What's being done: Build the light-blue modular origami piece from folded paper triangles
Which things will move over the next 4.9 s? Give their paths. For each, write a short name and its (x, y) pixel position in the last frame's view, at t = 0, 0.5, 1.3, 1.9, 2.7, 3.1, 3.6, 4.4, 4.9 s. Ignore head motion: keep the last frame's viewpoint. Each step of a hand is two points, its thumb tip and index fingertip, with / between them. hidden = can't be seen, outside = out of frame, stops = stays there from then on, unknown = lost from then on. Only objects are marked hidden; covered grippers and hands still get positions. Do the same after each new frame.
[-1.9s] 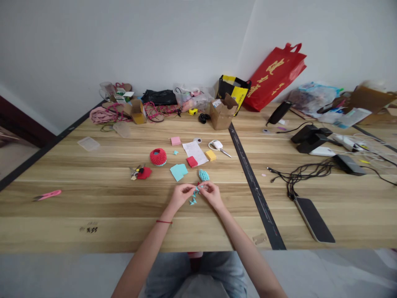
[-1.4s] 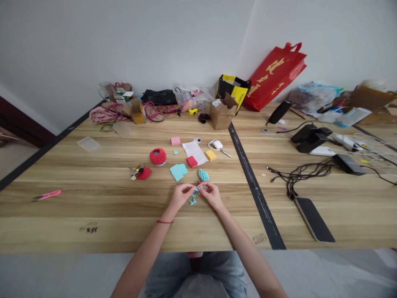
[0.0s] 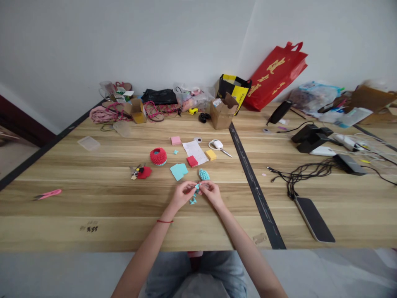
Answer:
left hand: (196, 189)/(196, 186) (195, 191)/(198, 192) (196, 188)/(196, 193) (194, 189)/(193, 195) (196, 187)/(194, 189) (196, 188)/(194, 190) (195, 185)/(194, 189) (195, 187)/(197, 187) (193, 188)/(198, 186)

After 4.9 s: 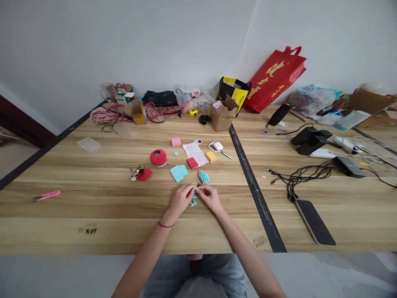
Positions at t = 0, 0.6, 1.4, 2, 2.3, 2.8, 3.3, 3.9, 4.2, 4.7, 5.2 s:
left hand: (193, 190)/(198, 188) (194, 191)/(200, 185) (194, 190)/(197, 190) (195, 191)/(198, 192) (196, 193)/(199, 193) (196, 191)/(197, 192) (197, 191)/(198, 192) (195, 191)/(197, 190) (194, 188)/(196, 189) (195, 188)/(194, 189) (190, 184)/(191, 184)

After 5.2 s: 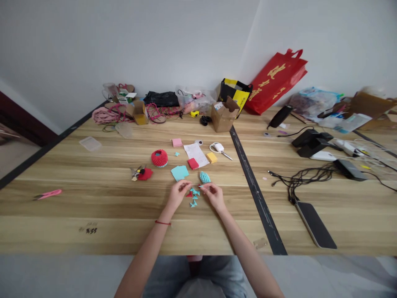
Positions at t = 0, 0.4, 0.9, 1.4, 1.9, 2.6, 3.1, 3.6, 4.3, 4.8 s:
light-blue modular origami model: (205, 177) (205, 177) (205, 177) (205, 177) (197, 183) (188, 184) (185, 181) (194, 189) (192, 190) (188, 193)
left hand: (190, 185)/(191, 184) (191, 187)/(194, 187) (192, 189)/(196, 189) (192, 190)/(197, 190) (195, 188)/(193, 179) (192, 187)/(188, 177) (184, 179)/(186, 178) (191, 188)/(194, 185) (191, 186)/(193, 184) (193, 199)/(192, 186)
right hand: (202, 188)/(201, 187) (204, 186)/(204, 186) (219, 180)/(214, 177) (204, 184)/(206, 179) (200, 189)/(197, 187) (207, 185)/(200, 180) (206, 185)/(201, 183) (198, 195)/(200, 188) (195, 196)/(197, 191) (191, 200)/(192, 194)

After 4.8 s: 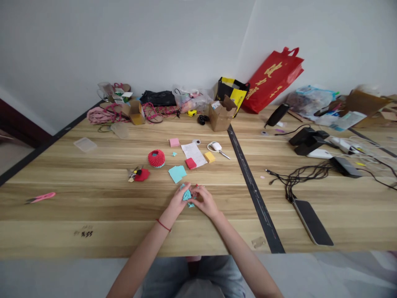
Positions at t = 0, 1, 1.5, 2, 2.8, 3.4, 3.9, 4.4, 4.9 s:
light-blue modular origami model: (185, 194) (185, 192) (185, 191) (184, 190) (184, 184) (184, 185) (184, 185) (185, 184) (185, 182)
left hand: (191, 199)/(190, 186) (191, 187)/(189, 185) (191, 187)/(188, 185) (190, 187)/(190, 184) (189, 186)/(183, 175) (192, 187)/(185, 179) (190, 189)/(187, 178) (194, 192)/(187, 178) (194, 191)/(196, 186)
right hand: (189, 200)/(190, 194) (189, 198)/(189, 196) (189, 197)/(188, 196) (188, 197)/(189, 195) (206, 183)/(201, 180) (203, 184)/(204, 181) (203, 183)/(204, 182) (201, 186)/(201, 183) (199, 188)/(199, 186)

